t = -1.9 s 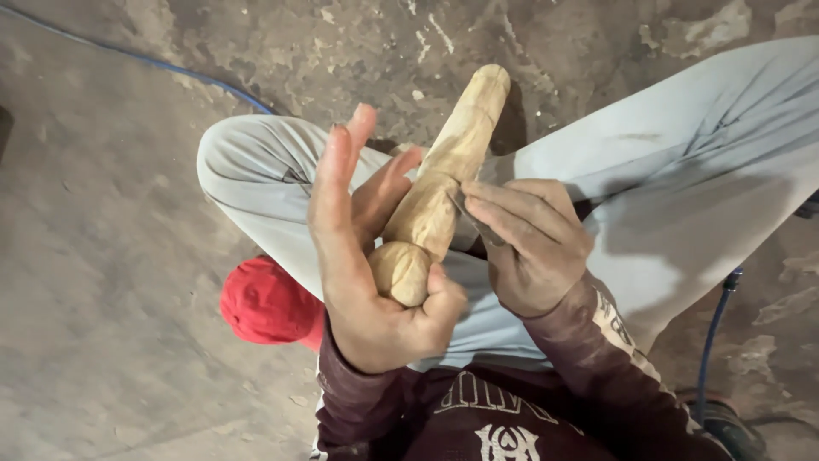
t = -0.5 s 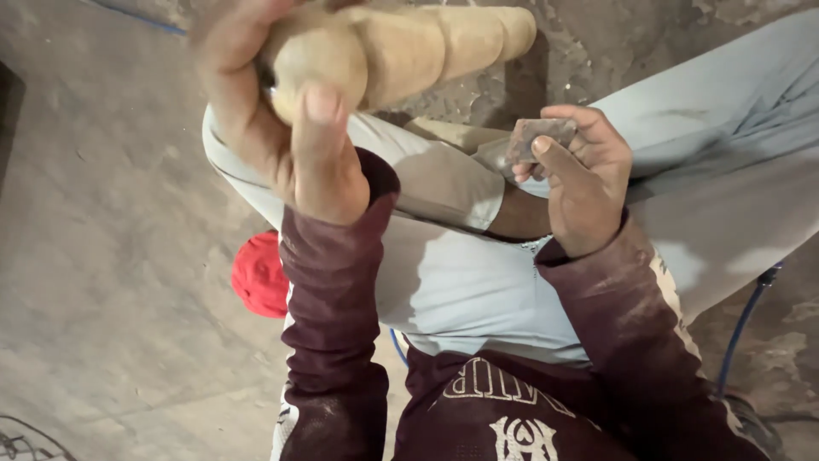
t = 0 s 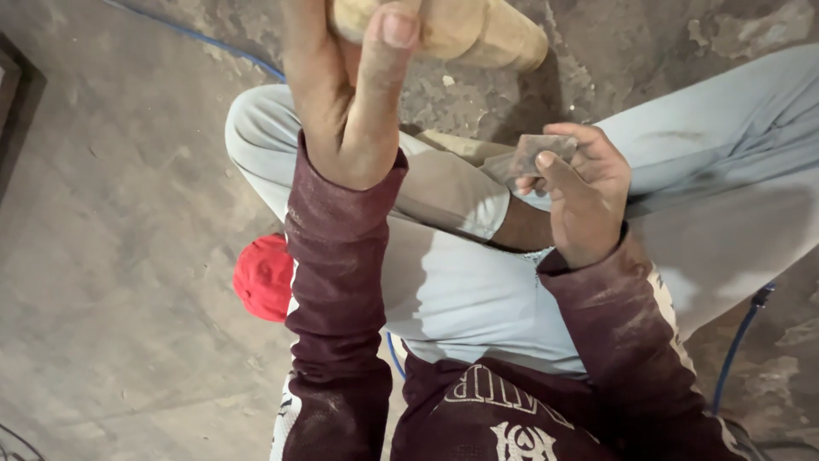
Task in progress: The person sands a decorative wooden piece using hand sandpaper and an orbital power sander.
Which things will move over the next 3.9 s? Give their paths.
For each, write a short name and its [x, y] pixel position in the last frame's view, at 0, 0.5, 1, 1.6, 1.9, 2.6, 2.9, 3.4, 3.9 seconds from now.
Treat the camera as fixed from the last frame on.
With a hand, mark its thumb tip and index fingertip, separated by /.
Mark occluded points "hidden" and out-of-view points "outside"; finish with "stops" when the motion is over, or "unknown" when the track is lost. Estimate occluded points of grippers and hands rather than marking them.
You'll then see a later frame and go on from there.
turned wooden furniture leg: [448, 26] [490, 17] [441, 33] [396, 49] [394, 23] [407, 86] [418, 115] [473, 145] [515, 163]
small piece of sandpaper: [543, 155] [538, 156] [541, 156] [594, 142] [611, 139] [711, 113] stops
left hand: [394, 17]/outside [500, 33]/outside [434, 50]/outside [469, 87]/[411, 40] [496, 56]/outside [410, 177]/[450, 79] [381, 204]/[472, 88] [420, 205]/[533, 170] [421, 181]/[583, 215]
right hand: [544, 156]/[551, 131] [542, 156]/[547, 133] [542, 158]/[545, 133] [604, 146]/[609, 121] [620, 145]/[628, 120] [714, 120]/[724, 110] [713, 120]/[721, 108] [712, 116]/[721, 104] [716, 123]/[726, 106]

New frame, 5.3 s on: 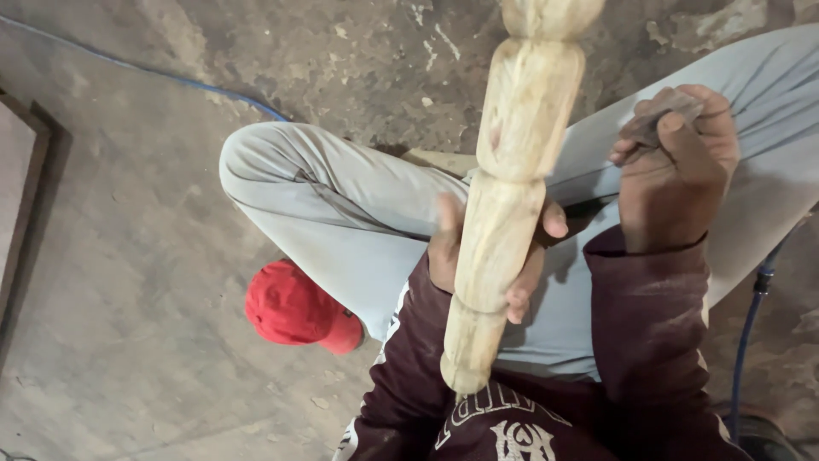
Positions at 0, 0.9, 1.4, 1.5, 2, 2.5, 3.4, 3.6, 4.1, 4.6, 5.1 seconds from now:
turned wooden furniture leg: [509, 192] [507, 196] [494, 207] [495, 211] [495, 219] [449, 212] [450, 223] [443, 197] [417, 215] [500, 179] [391, 227]
small piece of sandpaper: [662, 117] [648, 123] [634, 128] [632, 125] [627, 126] [629, 127] [625, 134] [712, 137] outside hidden hidden
left hand: [431, 197]/[550, 210] [466, 225]/[537, 178] [504, 254]/[527, 230] [504, 261]/[523, 233] [508, 277]/[520, 229] [433, 254]/[490, 203] [403, 222]/[497, 220] [383, 245]/[470, 246] [380, 215]/[453, 215] [536, 226]/[543, 164] [467, 222]/[416, 190]
right hand: [673, 119]/[680, 98] [659, 123]/[662, 103] [647, 125]/[648, 110] [644, 123]/[647, 109] [643, 124]/[645, 106] [642, 127]/[644, 108] [642, 132]/[645, 112] [758, 153]/[748, 124] outside outside outside

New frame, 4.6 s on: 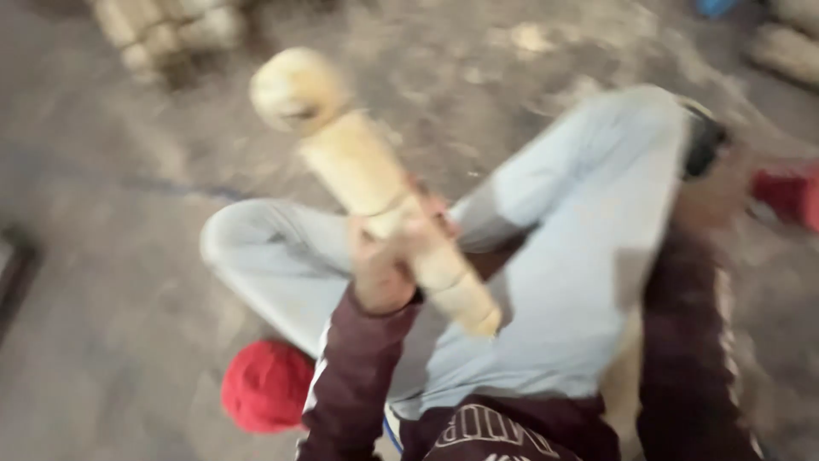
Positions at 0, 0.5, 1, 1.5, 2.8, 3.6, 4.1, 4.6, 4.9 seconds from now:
turned wooden furniture leg: [377, 199] [289, 244] [242, 245] [236, 203] [290, 192] [304, 199] stops
orbital power sander with yellow pad: [700, 138] [700, 138] hidden hidden [351, 146] [362, 143] [354, 139] [346, 131] [342, 127]
left hand: [411, 227]/[409, 183] [344, 224]/[300, 208] [204, 236]/[194, 235] [164, 181]/[179, 164] [211, 175]/[240, 157] [240, 214]/[248, 173] [245, 214]/[259, 180] [253, 212]/[266, 178] [255, 211]/[260, 169]
right hand: [645, 155]/[683, 132] [641, 125]/[668, 121] unknown

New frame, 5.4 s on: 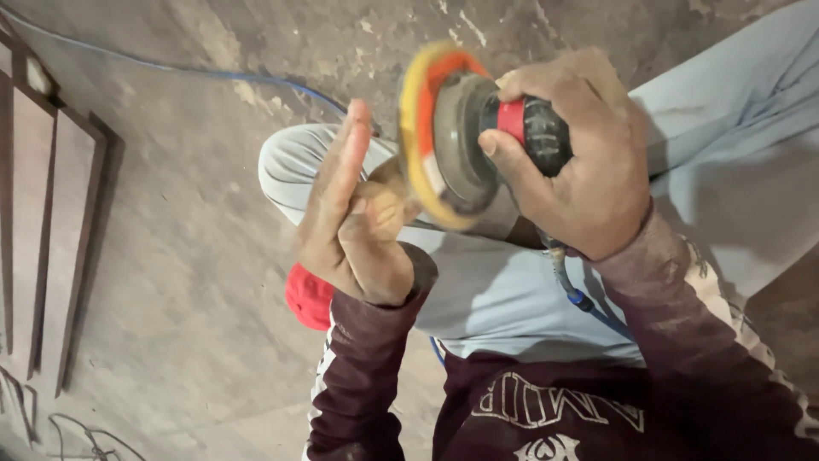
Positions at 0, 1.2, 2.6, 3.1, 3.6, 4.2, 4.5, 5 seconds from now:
turned wooden furniture leg: [394, 195] [480, 167] [467, 179] [467, 177] [451, 188] [434, 216] [437, 215] [449, 217]
orbital power sander with yellow pad: [481, 136] [641, 142] [586, 144] [645, 143] [541, 179] [512, 177] [520, 173] [527, 154]
left hand: [351, 205]/[356, 135] [393, 223]/[393, 143] [440, 227]/[449, 190] [424, 265]/[450, 212] [431, 244]/[425, 206] [383, 243]/[378, 212] [388, 256]/[364, 217] [411, 286]/[379, 255]
right hand: [497, 134]/[519, 97] [659, 141]/[685, 95] [595, 149]/[640, 109] [660, 138]/[697, 102] [550, 189]/[589, 142] [524, 182]/[546, 131] [528, 167]/[546, 116] [533, 153]/[555, 103]

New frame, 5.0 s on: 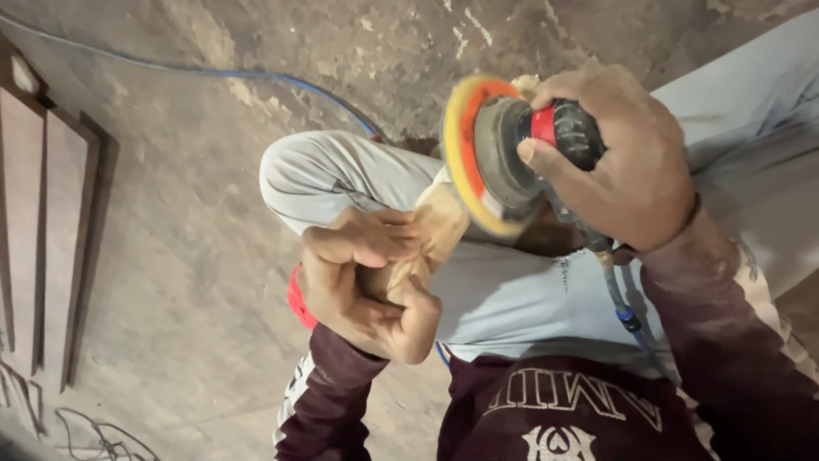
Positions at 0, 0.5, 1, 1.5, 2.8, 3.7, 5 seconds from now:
turned wooden furniture leg: [442, 211] [437, 207] [457, 216] [476, 223] [449, 176] [446, 172] [481, 203]
orbital power sander with yellow pad: [518, 149] [519, 171] [533, 152] [521, 156] [517, 173] [516, 119] [532, 153]
left hand: [405, 279]/[373, 249] [408, 250]/[377, 233] [420, 268]/[372, 134] [434, 294]/[449, 190] [392, 226]/[318, 88] [386, 185]/[352, 95] [478, 329]/[390, 193]
right hand: [525, 147]/[544, 97] [529, 176]/[548, 128] [542, 151]/[559, 96] [529, 148]/[548, 93] [524, 186]/[556, 139] [528, 101]/[548, 63] [542, 146]/[558, 107]

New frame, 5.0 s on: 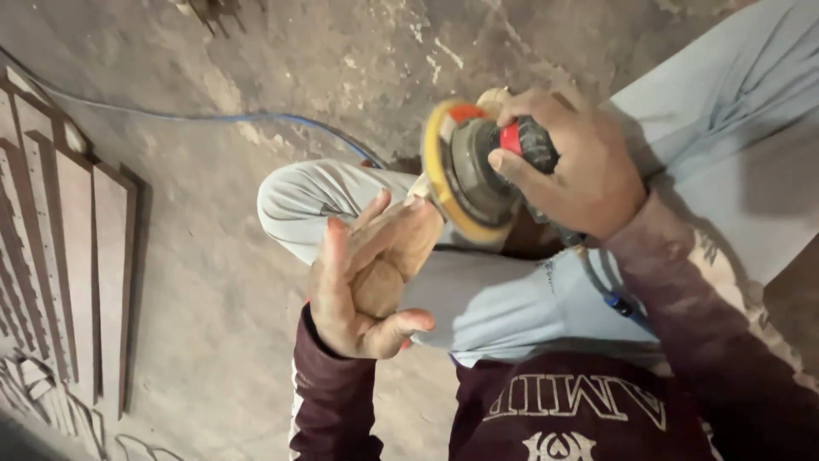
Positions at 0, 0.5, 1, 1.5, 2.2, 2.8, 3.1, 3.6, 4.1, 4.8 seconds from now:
turned wooden furniture leg: [422, 218] [396, 224] [387, 178] [384, 168] [401, 168] [364, 203] [343, 218] [378, 176] [365, 184] [341, 152]
orbital power sander with yellow pad: [486, 164] [479, 185] [470, 173] [479, 137] [508, 100] [433, 147] [411, 155] [481, 107] [491, 108] [420, 116]
left hand: [438, 334]/[330, 218] [372, 290]/[283, 179] [329, 203]/[340, 125] [299, 194]/[311, 138] [335, 191]/[333, 173] [316, 204]/[315, 136] [314, 201]/[325, 154] [295, 207]/[322, 183] [284, 217]/[311, 168] [264, 151]/[291, 123]
right hand: [495, 156]/[505, 119] [489, 190]/[505, 145] [477, 190]/[506, 152] [490, 146]/[514, 116] [522, 84]/[535, 60] [446, 147]/[465, 114] [435, 161]/[446, 124] [495, 105]/[508, 74] [511, 98]/[521, 74] [450, 116]/[455, 82]

